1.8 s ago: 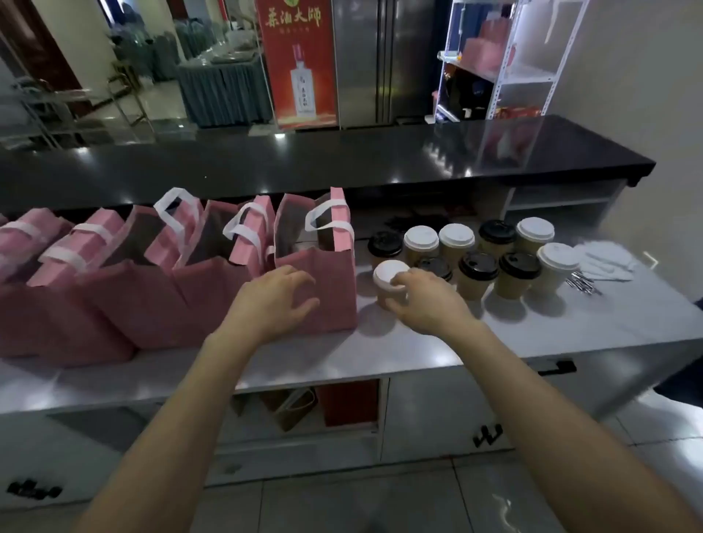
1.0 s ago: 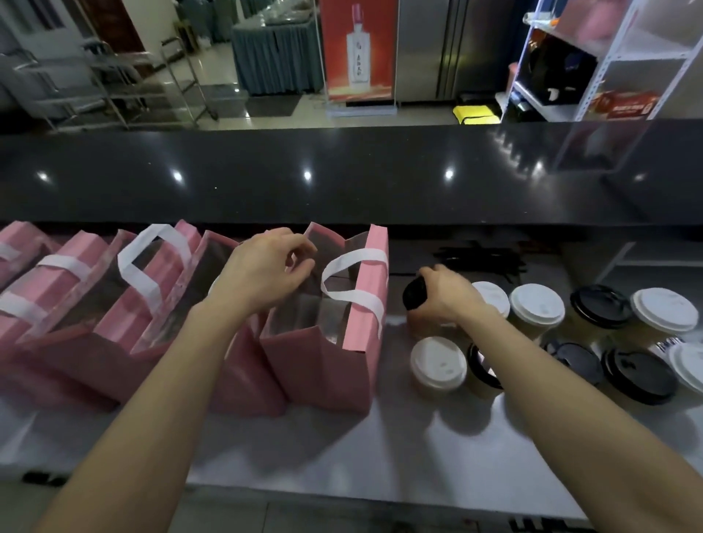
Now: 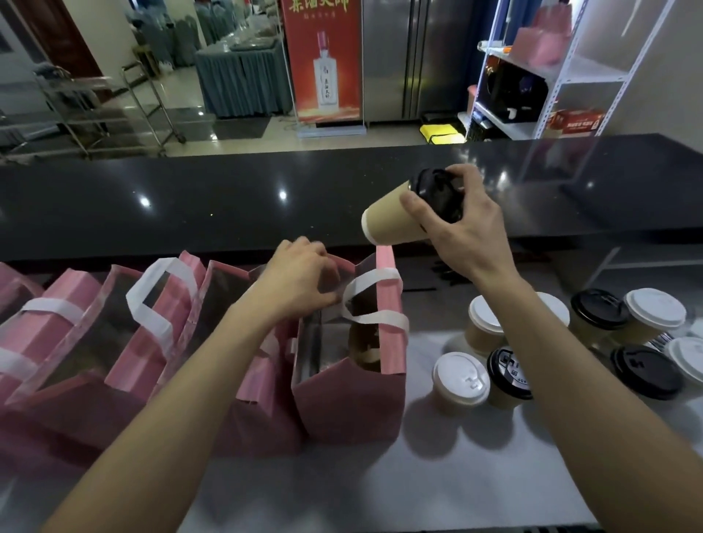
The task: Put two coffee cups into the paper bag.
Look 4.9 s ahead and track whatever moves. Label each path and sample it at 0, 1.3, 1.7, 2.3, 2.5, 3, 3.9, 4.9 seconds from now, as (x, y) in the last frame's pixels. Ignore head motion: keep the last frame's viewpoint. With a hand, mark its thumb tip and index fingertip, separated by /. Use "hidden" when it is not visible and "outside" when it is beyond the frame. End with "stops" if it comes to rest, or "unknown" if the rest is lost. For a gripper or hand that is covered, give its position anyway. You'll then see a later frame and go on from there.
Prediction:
paper coffee cup with black lid: (412, 209) (366, 221) (387, 292) (374, 317) (371, 320) (363, 321) (349, 311) (338, 317)
pink paper bag with white handles: (351, 354) (367, 351) (366, 353) (372, 351) (373, 350) (373, 349) (374, 350) (359, 352)
left hand: (340, 293)/(336, 280) (331, 326)/(333, 295) (333, 350)/(332, 261) (340, 373)/(333, 269) (340, 373)/(332, 268) (340, 370)/(331, 268) (341, 366)/(332, 267) (366, 311)/(369, 278)
right hand: (406, 195)/(441, 176) (388, 192)/(394, 216) (380, 308)/(394, 259) (382, 335)/(367, 284) (383, 336)/(368, 286) (370, 340)/(357, 292) (351, 334)/(360, 291) (444, 389)/(457, 359)

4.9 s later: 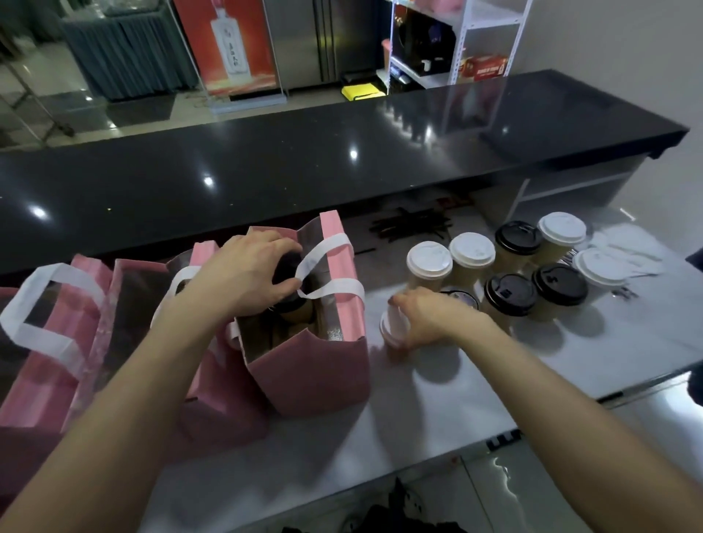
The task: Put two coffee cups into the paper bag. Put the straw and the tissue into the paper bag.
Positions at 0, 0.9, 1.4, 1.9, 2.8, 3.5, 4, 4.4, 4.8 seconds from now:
paper coffee cup with white lid: (398, 331) (260, 281) (263, 326) (269, 338) (411, 295) (411, 295) hidden hidden hidden
pink paper bag with white handles: (308, 324) (333, 328) (336, 328) (334, 327) (323, 308) (316, 303) (291, 318) stops
left hand: (302, 281)/(300, 247) (284, 358)/(238, 275) (285, 362)/(238, 271) (285, 364)/(240, 275) (351, 352)/(337, 338) (353, 299)/(348, 295) (432, 257)/(416, 246) (559, 214)/(546, 204) (578, 219)/(566, 214)
right hand: (393, 340)/(402, 310) (284, 304)/(284, 255) (302, 353)/(260, 312) (313, 362)/(265, 320) (365, 275)/(343, 199) (337, 226)/(313, 218) (474, 208)/(462, 193) (633, 198)/(614, 194) (580, 271)/(594, 266)

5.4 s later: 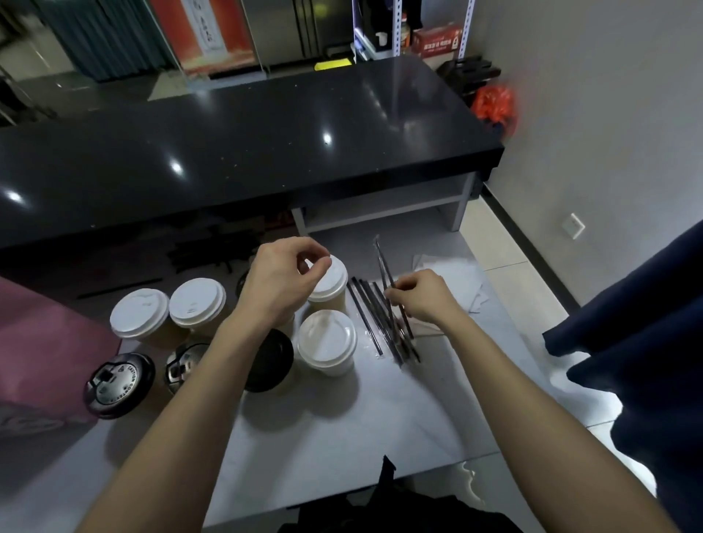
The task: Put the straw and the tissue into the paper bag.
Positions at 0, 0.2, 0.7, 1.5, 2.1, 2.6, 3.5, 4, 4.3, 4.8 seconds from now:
wrapped black straws: (391, 286) (391, 266) (384, 245) (376, 231) (392, 235) (390, 235) (377, 222) (377, 219) (363, 223) (288, 196)
white tissues: (453, 279) (453, 279) (453, 279) (453, 279) (446, 282) (441, 282) (407, 254) (421, 253) (419, 249) (314, 234)
left hand: (327, 257)/(328, 258) (371, 253)/(369, 258) (384, 234)/(386, 242) (380, 225)/(390, 236) (414, 247)/(408, 249) (407, 249)/(404, 249) (398, 236)/(386, 237) (403, 235)/(397, 236) (372, 214)/(374, 229) (290, 193)/(304, 199)
right hand: (389, 292)/(397, 305) (386, 269)/(387, 278) (411, 269)/(411, 284) (456, 278)/(458, 274) (462, 274)/(468, 260) (451, 284)/(448, 287) (444, 291)/(443, 290) (457, 239)/(446, 253) (439, 249)/(440, 251) (307, 229)/(309, 241)

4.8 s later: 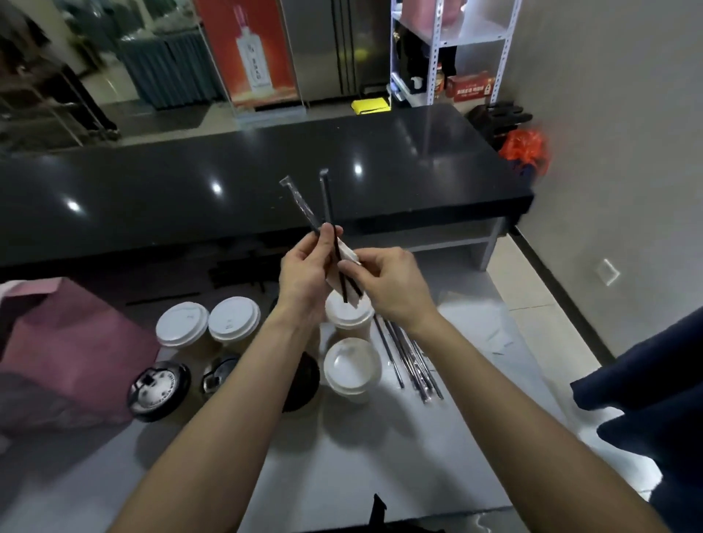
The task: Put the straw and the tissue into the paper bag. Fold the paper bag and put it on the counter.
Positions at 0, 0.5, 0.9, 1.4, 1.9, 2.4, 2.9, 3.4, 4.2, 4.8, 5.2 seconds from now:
pink paper bag with white handles: (66, 357) (66, 357) (66, 357) (61, 356) (35, 361) (22, 364) (61, 359) (63, 357) (78, 352) (78, 353) (83, 349)
wrapped black straws: (327, 231) (69, 232) outside outside hidden hidden hidden hidden hidden hidden hidden
white tissues: (348, 267) (134, 251) outside (1, 308) (46, 335) (93, 329) (93, 329) hidden hidden hidden hidden
left hand: (330, 229)/(342, 235) (76, 233)/(71, 234) outside outside outside outside outside outside outside outside outside
right hand: (343, 262)/(343, 273) (111, 250)/(122, 256) outside outside (7, 296)/outside outside (68, 366)/(67, 343) (38, 304)/(30, 319) (78, 348)/(99, 305) (65, 333)/(98, 273) (87, 329)/(87, 291)

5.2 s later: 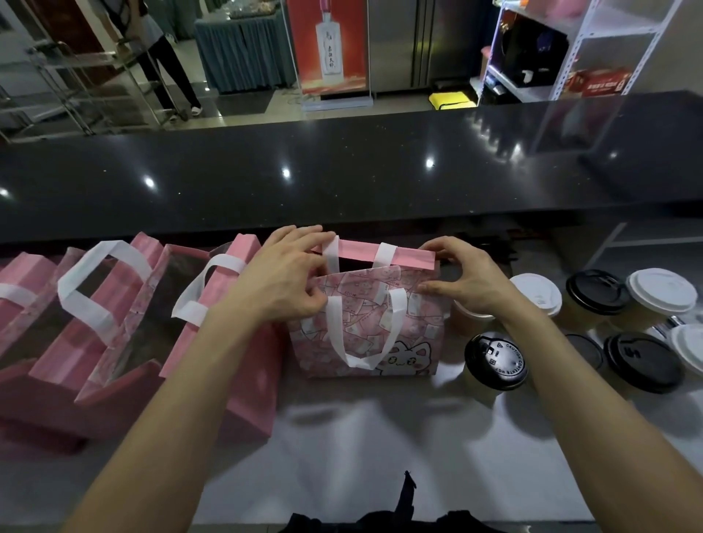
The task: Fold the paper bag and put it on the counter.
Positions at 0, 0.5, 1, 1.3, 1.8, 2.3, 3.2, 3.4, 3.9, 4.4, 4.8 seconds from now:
left hand: (318, 289)/(327, 281) (327, 288)/(336, 241) (313, 291)/(307, 232) (300, 280)/(291, 257) (312, 279)/(310, 256) (304, 280)/(302, 276) (353, 293)/(347, 275) (347, 286)/(345, 283) (351, 286)/(351, 284) (303, 300)/(314, 285) (294, 289)/(303, 286)
right hand: (418, 292)/(419, 253) (417, 290)/(411, 244) (424, 285)/(418, 259) (426, 280)/(419, 254) (415, 276)/(424, 252) (422, 276)/(440, 280) (367, 290)/(379, 280) (372, 289)/(377, 285) (374, 288)/(379, 289) (417, 286)/(414, 270) (424, 280)/(422, 278)

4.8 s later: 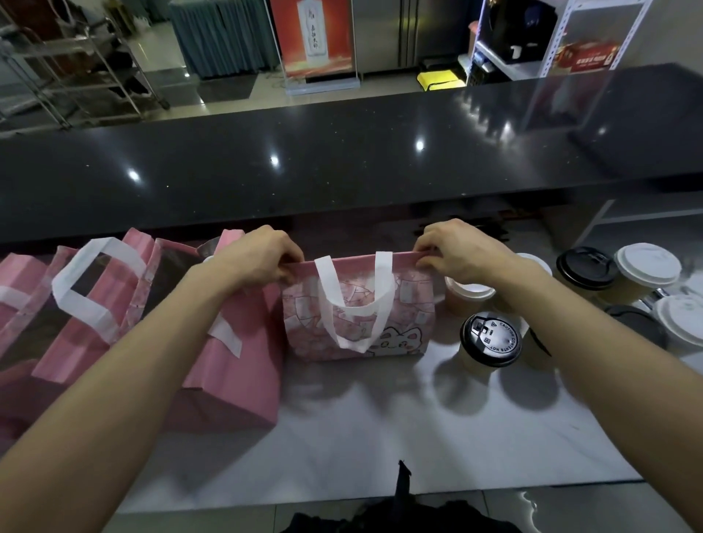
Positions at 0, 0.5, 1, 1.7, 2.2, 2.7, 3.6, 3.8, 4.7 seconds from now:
pink paper bag with white handles: (358, 307) (348, 306) (339, 332) (340, 331) (337, 327) (349, 322) (534, 389) (682, 327) outside
left hand: (290, 279)/(298, 274) (273, 245)/(301, 237) (293, 281)/(304, 257) (317, 372)/(292, 379) (300, 380)/(282, 376) (336, 413)/(296, 335) outside/(424, 364) (677, 494)/(546, 305) outside
right hand: (419, 264)/(416, 262) (413, 270)/(418, 271) (355, 344)/(380, 337) (398, 358)/(405, 355) (387, 376)/(407, 366) (374, 406)/(404, 324) (562, 520)/(625, 359) (686, 473)/outside outside

